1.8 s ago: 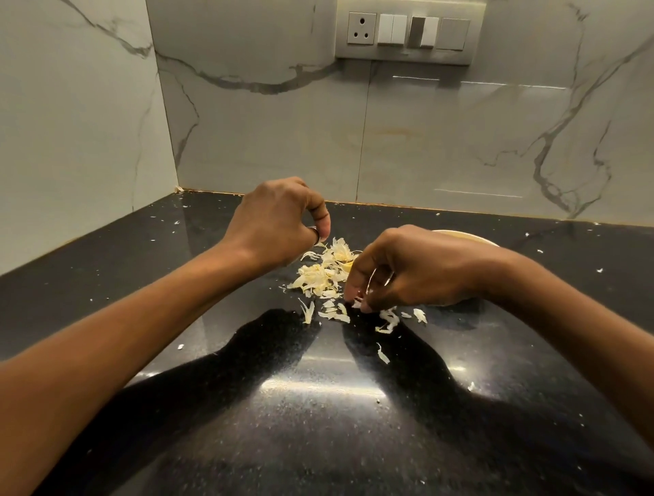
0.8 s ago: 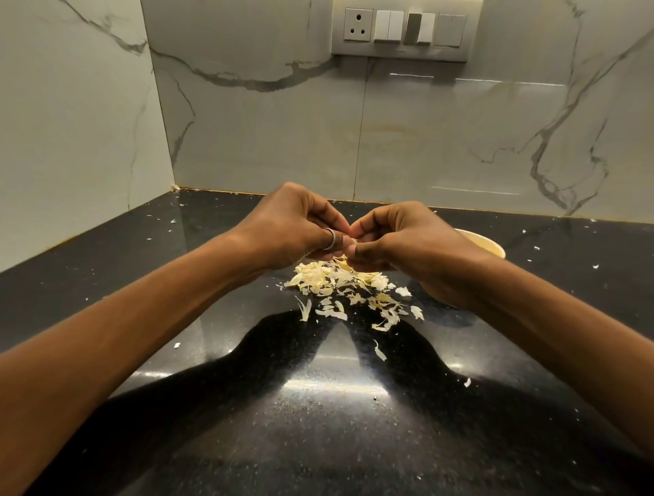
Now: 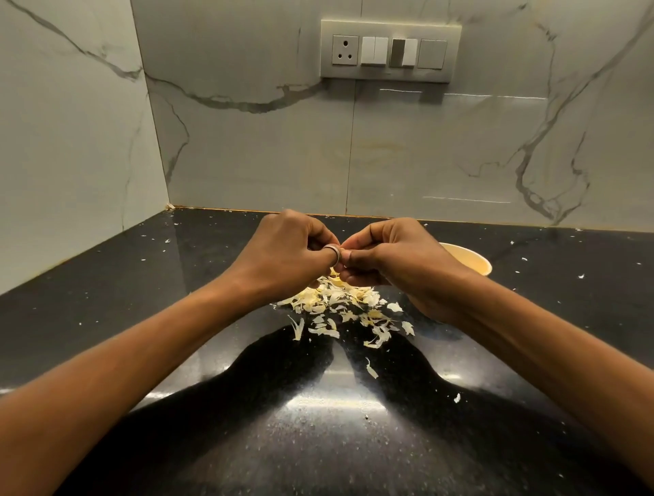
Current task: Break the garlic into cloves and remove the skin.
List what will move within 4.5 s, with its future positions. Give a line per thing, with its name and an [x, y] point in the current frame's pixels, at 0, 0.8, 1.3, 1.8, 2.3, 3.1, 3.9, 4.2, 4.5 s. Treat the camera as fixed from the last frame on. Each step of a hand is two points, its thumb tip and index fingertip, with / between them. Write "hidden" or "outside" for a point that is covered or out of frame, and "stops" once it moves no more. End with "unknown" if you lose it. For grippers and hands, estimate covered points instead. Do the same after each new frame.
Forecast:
small garlic clove: [341, 254] [334, 246] [336, 241] [345, 234] [340, 237] [339, 242] [344, 237] [338, 240] [336, 238]
left hand: [336, 248]/[341, 250] [328, 232]/[333, 250] [327, 237]/[332, 253] [332, 234]/[332, 250] [339, 233]/[341, 233] [334, 235]/[340, 243] [348, 236]/[342, 240] [343, 238]/[336, 244] [336, 240]/[333, 251]
right hand: [345, 259]/[341, 260] [343, 251]/[335, 249] [342, 245]/[335, 243] [350, 236]/[342, 234] [347, 242]/[340, 241] [342, 253]/[336, 244] [354, 235]/[349, 231] [343, 242]/[341, 236] [347, 244]/[341, 243]

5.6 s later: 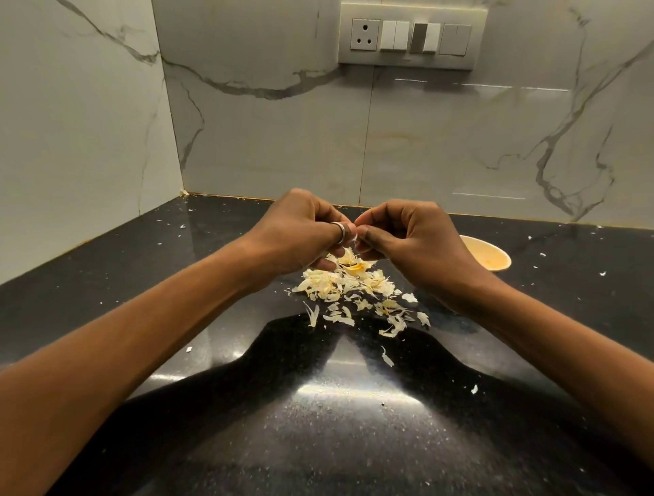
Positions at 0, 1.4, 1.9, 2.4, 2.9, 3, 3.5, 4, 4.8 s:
small garlic clove: [356, 234] [359, 230] [360, 240] [352, 231] [360, 222] [358, 224] [357, 231] [359, 236] [352, 234]
left hand: [352, 227]/[353, 235] [358, 223]/[356, 223] [353, 231]/[352, 237] [343, 219]/[347, 238] [336, 221]/[345, 222] [345, 221]/[350, 224] [354, 224]/[353, 225] [360, 234]/[357, 232] [344, 221]/[339, 226]
right hand: [364, 232]/[358, 226] [363, 233]/[357, 226] [361, 242]/[354, 238] [361, 239]/[355, 232] [367, 233]/[359, 222] [367, 233]/[362, 227] [367, 234]/[359, 226] [367, 240]/[356, 233] [364, 246]/[349, 235]

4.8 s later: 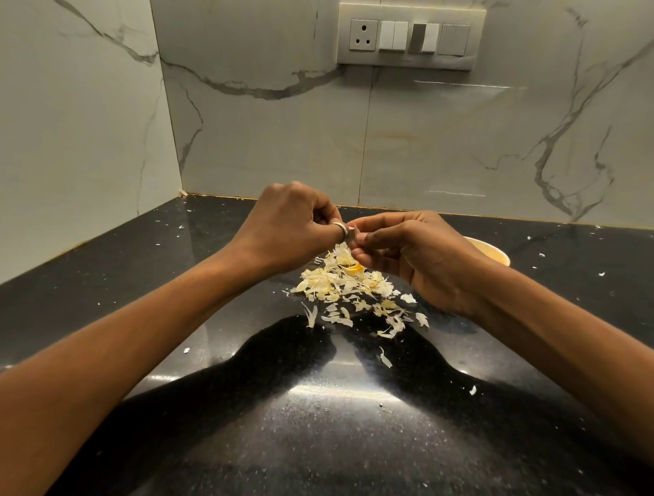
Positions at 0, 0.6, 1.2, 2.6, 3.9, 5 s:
yellowish garlic clove: hidden hidden hidden hidden [348, 271] [358, 237]
left hand: [343, 222]/[338, 226] [353, 210]/[343, 213] [345, 229]/[345, 235] [342, 244]/[324, 242] [340, 272]/[353, 261] [352, 247]/[356, 248]
right hand: [363, 246]/[348, 235] [366, 243]/[357, 236] [363, 246]/[352, 239] [455, 242]/[446, 246] [353, 280]/[348, 271] [362, 247]/[362, 231]

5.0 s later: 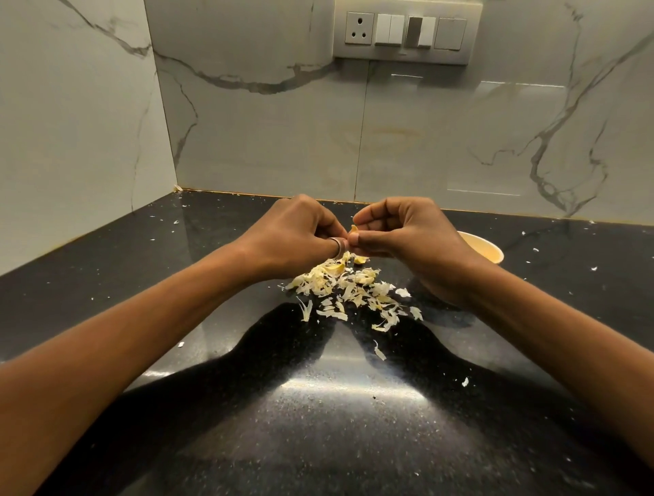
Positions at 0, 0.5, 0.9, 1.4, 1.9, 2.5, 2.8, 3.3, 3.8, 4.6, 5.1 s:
yellowish garlic clove: [354, 231] [350, 226] [351, 229] [351, 231] [349, 234] [354, 229] [349, 233] [345, 246] [345, 248] [356, 231] [347, 209]
left hand: [347, 241]/[352, 242] [352, 226]/[348, 229] [347, 220]/[346, 218] [345, 226]/[349, 237] [340, 230]/[345, 243] [356, 238]/[352, 229] [348, 243]/[355, 243] [343, 236]/[350, 236] [339, 241]/[345, 249] [347, 238]/[351, 232] [344, 217]/[345, 218]
right hand: [357, 242]/[357, 225] [359, 237]/[353, 228] [358, 236]/[354, 230] [358, 240]/[354, 234] [354, 243]/[353, 237] [363, 234]/[353, 224] [356, 231]/[348, 228] [349, 242]/[357, 254] [344, 251]/[348, 256] [361, 231]/[350, 247] [355, 239]/[351, 247]

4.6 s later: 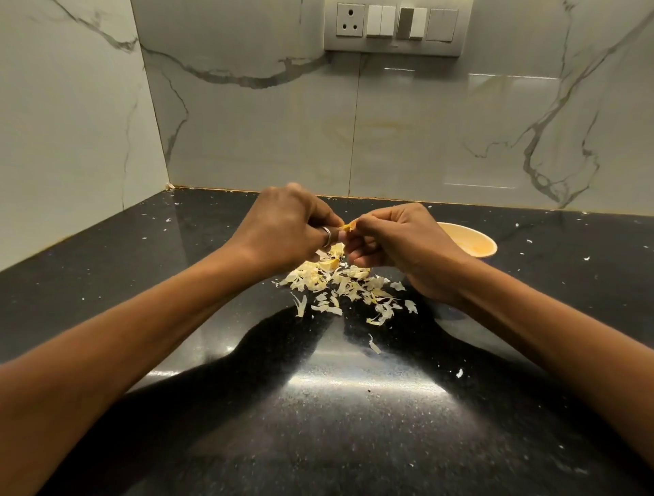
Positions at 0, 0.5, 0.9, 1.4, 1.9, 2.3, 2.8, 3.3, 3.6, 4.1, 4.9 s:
yellowish garlic clove: [349, 226] [340, 203] [345, 215] [348, 209] [346, 202] [340, 217] [338, 222] [337, 224] [338, 228] [345, 215] [340, 217]
left hand: [341, 233]/[344, 226] [337, 212]/[338, 213] [337, 217]/[343, 222] [340, 214]/[343, 220] [343, 212]/[341, 213] [336, 217]/[341, 222] [333, 223]/[338, 231] [334, 218]/[337, 231] [334, 223]/[335, 237] [317, 218]/[301, 240] [336, 214]/[338, 220]
right hand: [355, 225]/[344, 242] [348, 234]/[344, 242] [361, 212]/[352, 219] [353, 222]/[346, 216] [353, 216]/[343, 207] [345, 222]/[340, 213] [345, 229]/[339, 223] [340, 229]/[338, 224] [340, 231]/[336, 229] [349, 223]/[346, 223] [344, 228]/[335, 215]

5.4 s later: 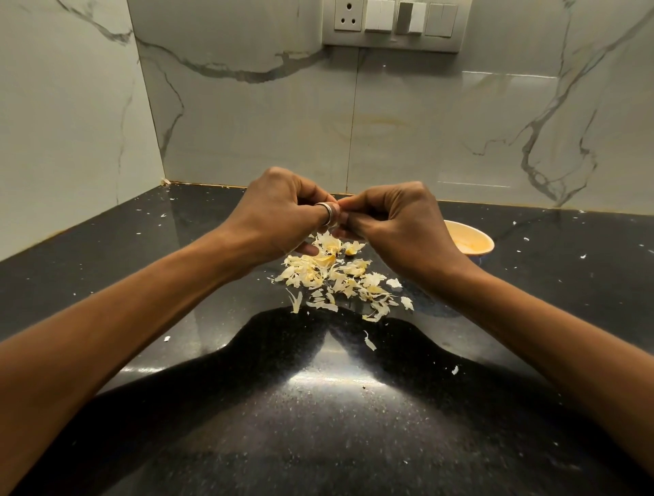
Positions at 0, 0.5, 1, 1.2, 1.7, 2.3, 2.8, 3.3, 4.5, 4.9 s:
yellowish garlic clove: [338, 208] [334, 208] [344, 201] [346, 201] [338, 203] [334, 210] [348, 198] [336, 213] [342, 218] [345, 222]
left hand: [336, 210]/[338, 214] [330, 207]/[335, 219] [315, 193]/[318, 211] [318, 182]/[315, 200] [334, 204]/[339, 208] [329, 205]/[330, 219] [323, 196]/[327, 219] [339, 214]/[336, 224] [293, 198]/[293, 203] [328, 224]/[324, 218]
right hand: [346, 219]/[337, 208] [343, 220]/[335, 209] [353, 210]/[350, 197] [355, 210]/[350, 197] [348, 217]/[341, 204] [344, 218]/[339, 205] [358, 204]/[354, 192] [343, 218]/[342, 206] [353, 224]/[346, 223] [355, 222]/[347, 222]

